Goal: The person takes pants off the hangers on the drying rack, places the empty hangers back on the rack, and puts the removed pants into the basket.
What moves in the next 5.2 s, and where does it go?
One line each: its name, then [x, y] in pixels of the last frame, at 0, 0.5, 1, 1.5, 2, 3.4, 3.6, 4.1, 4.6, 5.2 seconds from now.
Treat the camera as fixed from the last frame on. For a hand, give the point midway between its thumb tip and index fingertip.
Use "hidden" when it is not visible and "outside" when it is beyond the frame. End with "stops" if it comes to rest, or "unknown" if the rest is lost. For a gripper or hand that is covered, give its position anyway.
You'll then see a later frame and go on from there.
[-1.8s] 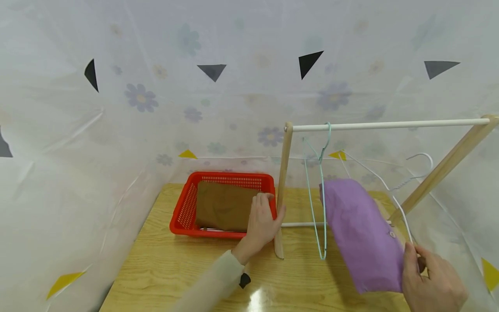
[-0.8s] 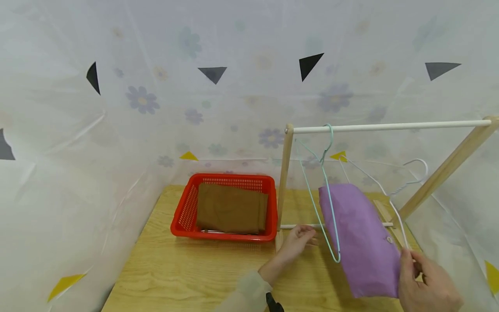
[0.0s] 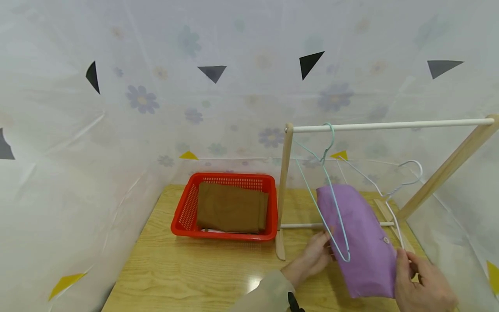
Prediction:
purple pants: [357, 240] [356, 241] [353, 242] [351, 244] [350, 246] [347, 248] [345, 248] [342, 248] [338, 248] [335, 248]
left hand: [340, 231] [346, 230] [346, 229] [342, 232] [339, 232] [325, 235] [324, 235] [317, 236] [312, 235] [309, 235]
right hand: [407, 252] [405, 252] [404, 252] [407, 253] [412, 253] stops

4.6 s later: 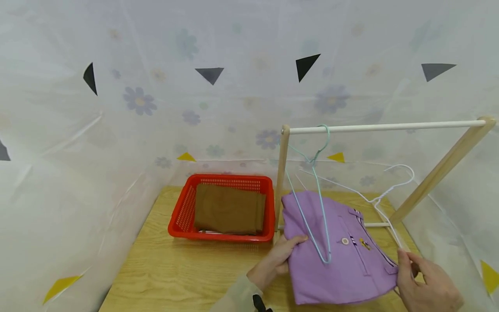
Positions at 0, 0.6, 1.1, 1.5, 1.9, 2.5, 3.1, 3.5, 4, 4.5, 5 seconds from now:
purple pants: [334, 249] [331, 248] [329, 247] [329, 248] [329, 247] [328, 248] [328, 250] [327, 250] [323, 250] [316, 251] [305, 252]
white hanger: [370, 204] [369, 205] [369, 205] [369, 205] [371, 206] [374, 206] [376, 206] [377, 206] [384, 207] [380, 212] [380, 216]
left hand: [309, 236] [306, 236] [303, 237] [303, 238] [302, 238] [300, 239] [301, 240] [299, 240] [294, 239] [290, 239] [285, 236]
right hand: [407, 254] [409, 254] [409, 254] [409, 256] [411, 256] [412, 254] [415, 254] [415, 254] [416, 260] [420, 260] [418, 268]

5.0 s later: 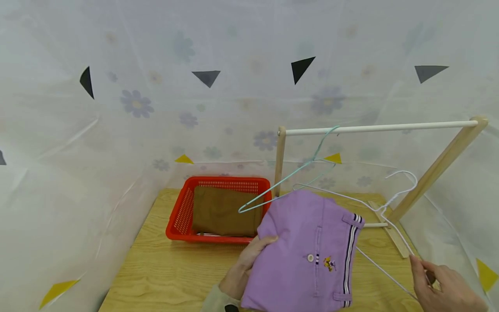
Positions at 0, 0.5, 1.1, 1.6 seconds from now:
purple pants: [302, 253] [280, 256] [256, 256] hidden
white hanger: [377, 217] [397, 219] [394, 220] hidden
left hand: [282, 237] [278, 236] [257, 234] unknown
right hand: [415, 268] [427, 273] [428, 273] unknown

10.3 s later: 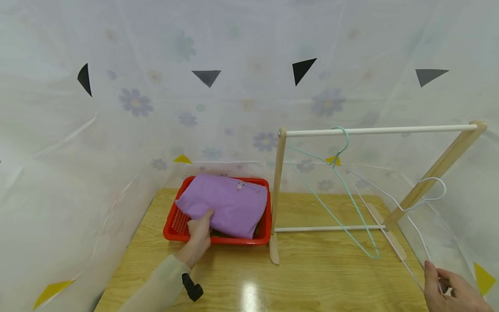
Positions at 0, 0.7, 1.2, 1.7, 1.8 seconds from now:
left hand: [209, 211] [196, 211] [201, 193] [214, 186] unknown

